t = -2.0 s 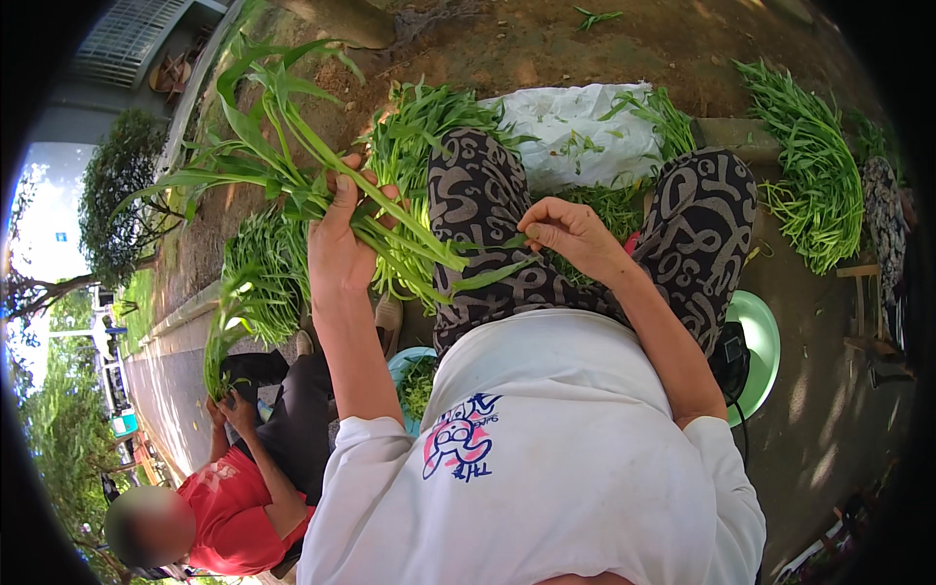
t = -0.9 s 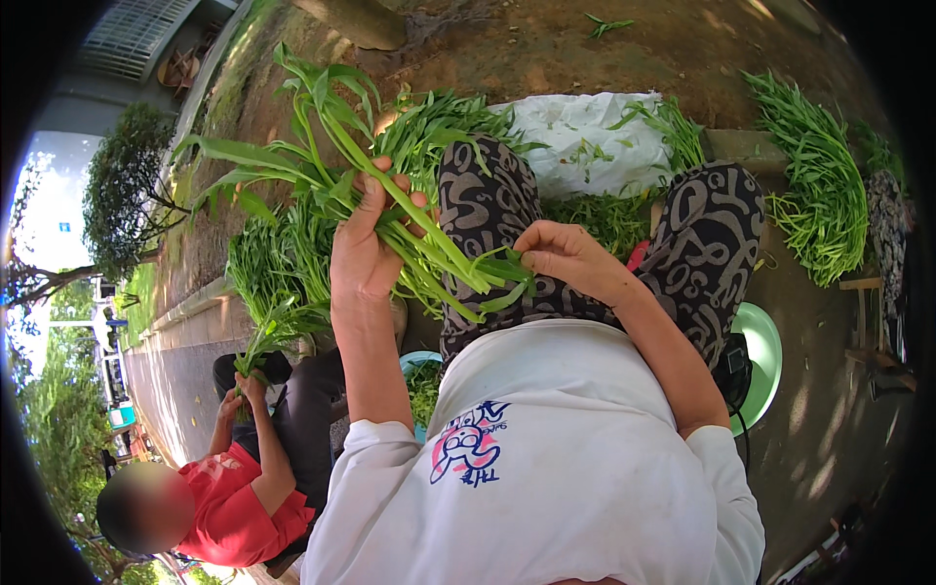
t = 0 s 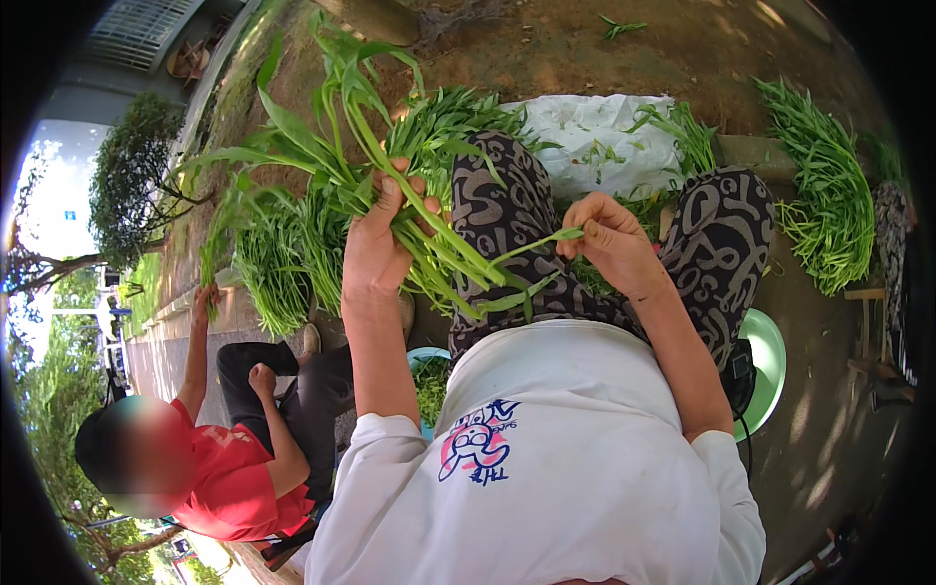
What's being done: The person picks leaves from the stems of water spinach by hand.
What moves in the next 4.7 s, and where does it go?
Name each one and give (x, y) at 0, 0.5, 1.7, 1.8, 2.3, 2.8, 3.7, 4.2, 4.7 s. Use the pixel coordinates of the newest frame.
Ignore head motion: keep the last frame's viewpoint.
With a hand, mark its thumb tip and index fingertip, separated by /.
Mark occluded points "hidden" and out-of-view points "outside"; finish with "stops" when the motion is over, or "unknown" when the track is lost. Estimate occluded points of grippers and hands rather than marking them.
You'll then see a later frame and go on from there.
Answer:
bunch of water spinach: (366, 178) (352, 189) (431, 181) (428, 181) (439, 180) (438, 183) (454, 172) (459, 161) (470, 164)
left hand: (386, 180)/(401, 163) (374, 183)/(387, 166) (456, 209)/(482, 200) (456, 209)/(482, 200) (465, 209)/(490, 203) (465, 210)/(491, 204) (480, 203)/(506, 196) (481, 193)/(508, 187) (494, 188)/(519, 184)
right hand: (585, 222)/(578, 226) (601, 197)/(599, 189) (609, 180)/(598, 191) (616, 179)/(605, 185) (570, 208)/(562, 195) (604, 184)/(590, 184) (587, 196)/(579, 205) (610, 191)/(604, 176) (574, 217)/(571, 207)

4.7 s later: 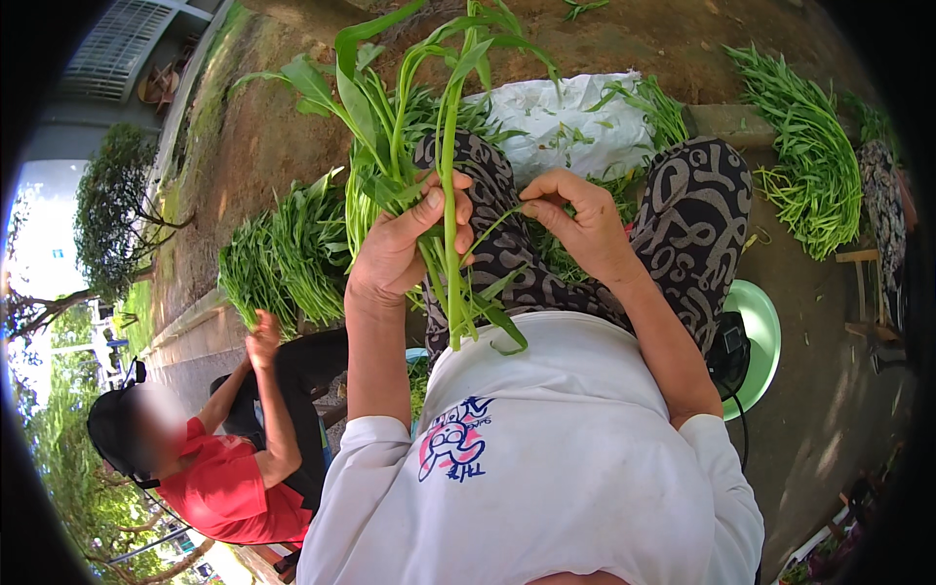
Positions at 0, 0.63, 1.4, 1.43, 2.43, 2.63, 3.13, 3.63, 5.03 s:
bunch of water spinach: (412, 168) (417, 169) (417, 172) (417, 172) (411, 171) (406, 171) (388, 168) (395, 158) (401, 162)
left hand: (438, 190)/(466, 182) (439, 189)/(467, 180) (441, 194)/(470, 186) (441, 195)/(471, 187) (436, 192)/(466, 178) (435, 192)/(460, 176) (435, 188)/(445, 173) (438, 186)/(450, 172) (451, 190)/(460, 176)
right hand: (530, 208)/(526, 198) (569, 170)/(562, 178) (522, 220)/(521, 207) (523, 221)/(522, 208) (516, 223)/(516, 210) (522, 223)/(519, 212) (532, 215)/(527, 211) (550, 201)/(544, 200) (530, 231)/(527, 227)

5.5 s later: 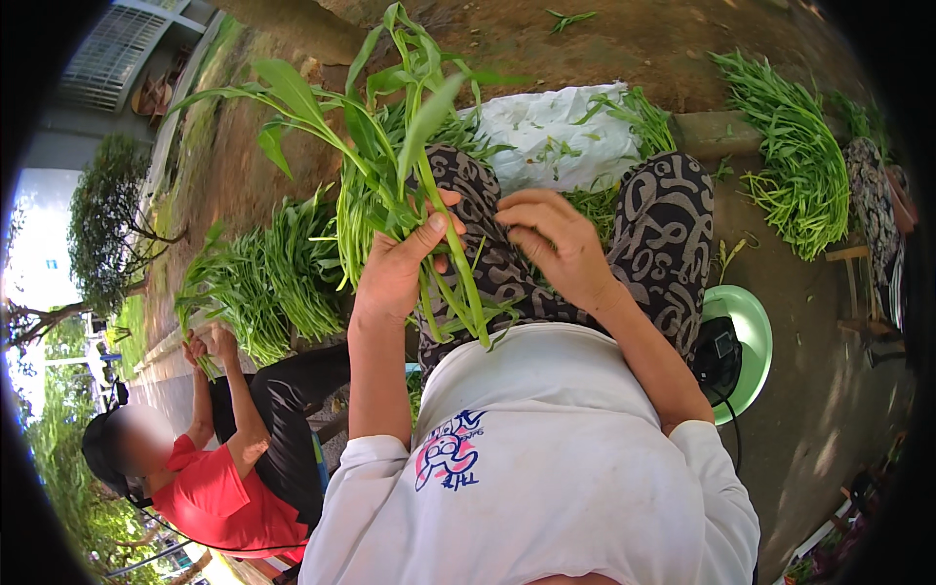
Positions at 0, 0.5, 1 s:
right hand: (517, 235)/(509, 218) (506, 256)/(507, 249) (527, 227)/(525, 213)

